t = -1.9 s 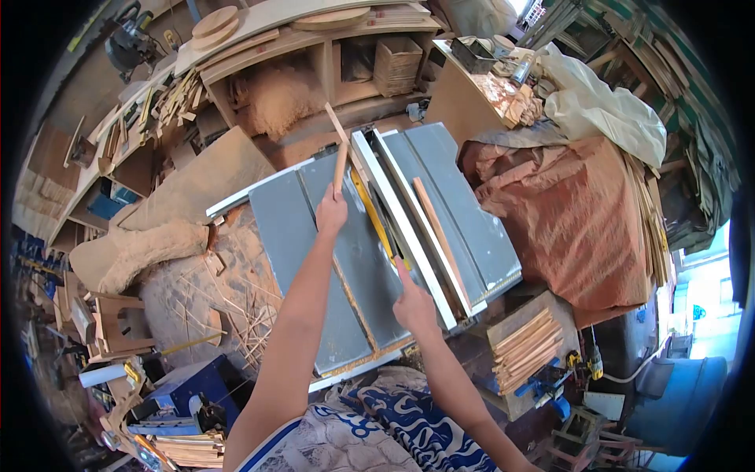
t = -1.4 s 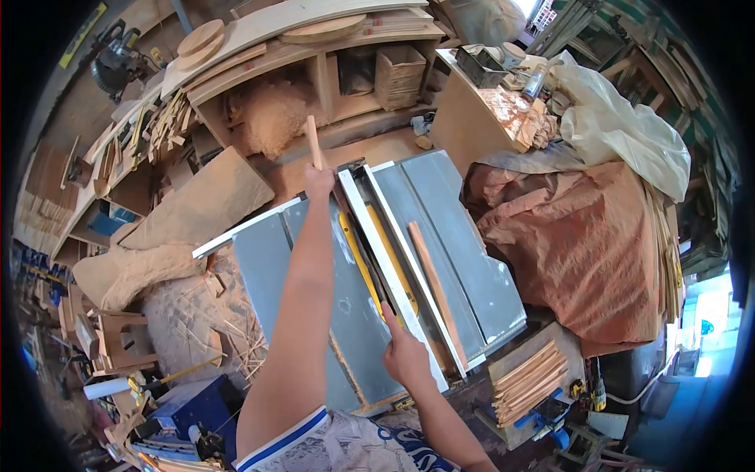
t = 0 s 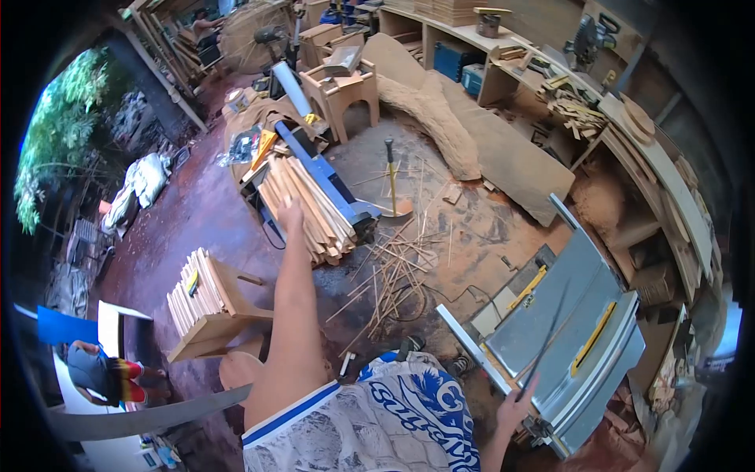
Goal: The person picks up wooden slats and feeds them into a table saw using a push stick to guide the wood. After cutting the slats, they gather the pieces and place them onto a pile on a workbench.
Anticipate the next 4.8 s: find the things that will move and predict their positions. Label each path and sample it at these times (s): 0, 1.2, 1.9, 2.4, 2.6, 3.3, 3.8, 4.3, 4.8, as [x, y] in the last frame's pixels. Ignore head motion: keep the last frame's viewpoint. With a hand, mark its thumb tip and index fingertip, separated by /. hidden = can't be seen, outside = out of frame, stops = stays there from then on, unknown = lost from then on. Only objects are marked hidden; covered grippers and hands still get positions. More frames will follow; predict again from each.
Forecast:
black plastic push stick: [547, 340] [617, 437] outside [544, 460] [545, 449] [559, 436] [562, 415] [568, 407] [568, 406]
short wooden stick: hidden [606, 361] [553, 445] [565, 384] [541, 387] [548, 390] [554, 383] [572, 365] [555, 382]
long wooden slat: hidden [600, 412] [539, 447] [538, 427] [543, 415] [552, 409] [557, 402] [565, 393] [566, 391]
left hand: [296, 193]/[291, 194] [591, 385]/[587, 381] [538, 437]/[544, 431] [551, 381]/[552, 375] [528, 384]/[536, 376] [538, 385]/[542, 381] [545, 379]/[550, 375] [563, 363]/[570, 359] [546, 378]/[548, 376]
right hand: [519, 390]/[539, 373] [577, 444]/[578, 447] outside [494, 467]/outside [500, 453]/[506, 460] [514, 447]/[521, 452] [519, 440]/[528, 443] [527, 433]/[538, 436] [528, 432]/[539, 435]

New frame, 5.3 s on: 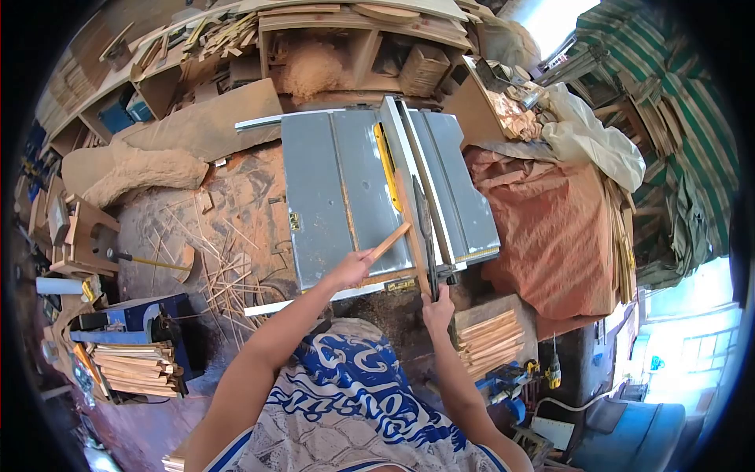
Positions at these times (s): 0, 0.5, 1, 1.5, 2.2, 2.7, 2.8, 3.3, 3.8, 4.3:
black plastic push stick: [426, 236] [426, 236] [471, 233] [447, 272] [428, 305] [423, 288] [422, 288] [421, 282] [415, 251] [409, 227]
short wooden stick: [386, 244] [387, 237] [384, 224] [384, 214] [384, 213] [386, 221] [385, 220] [383, 218] [380, 191] [378, 170]
long wooden slat: [413, 234] [411, 226] [410, 215] [407, 207] [407, 212] [401, 200] [400, 199] [397, 192] [390, 160] [385, 141]
left hand: [372, 254]/[377, 249] [373, 247]/[377, 239] [370, 235]/[372, 225] [371, 226]/[372, 212] [371, 226]/[373, 215] [372, 238]/[372, 225] [372, 236]/[372, 224] [370, 234]/[371, 220] [369, 208]/[368, 196] [369, 186]/[367, 176]
right hand: [425, 291]/[437, 282] [423, 288]/[437, 279] [420, 271]/[451, 269] [436, 316]/[453, 299] [433, 364]/[436, 335] [426, 352]/[430, 320] [426, 350]/[430, 318] [427, 346]/[430, 313] [420, 314]/[422, 280] [416, 286]/[418, 252]

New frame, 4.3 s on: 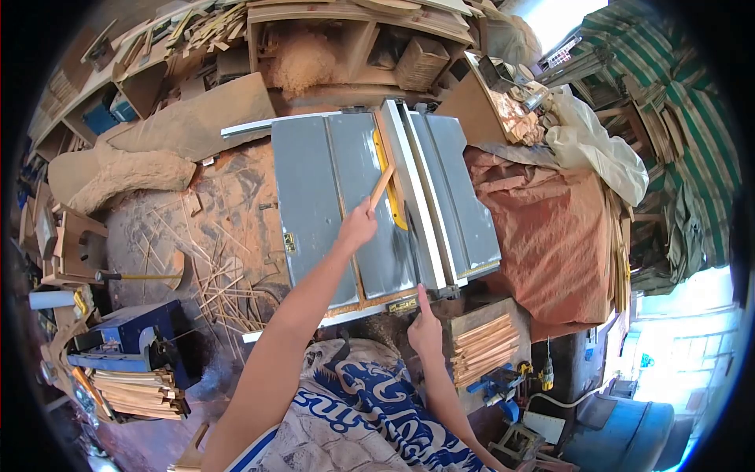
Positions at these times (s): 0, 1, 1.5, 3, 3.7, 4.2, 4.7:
black plastic push stick: [414, 255] [400, 204] [398, 188] [377, 331] [350, 277] [357, 254] [357, 254]
short wooden stick: [380, 189] [379, 154] [370, 79] [184, 415] outside [183, 471] [137, 449]
long wooden slat: [389, 159] [380, 122] [362, 103] [219, 397] [240, 434] [205, 399] [139, 373]
left hand: [371, 208]/[368, 195] [373, 171]/[368, 157] [383, 92]/[370, 93] [209, 422]/[201, 419] outside [195, 460]/[195, 458] [147, 450]/[151, 445]
right hand: [421, 316]/[423, 282] [414, 262]/[418, 224] [424, 225]/[425, 193] [392, 355]/[382, 348] [387, 367]/[380, 346] [292, 445]/[274, 435] [158, 430]/[145, 419]

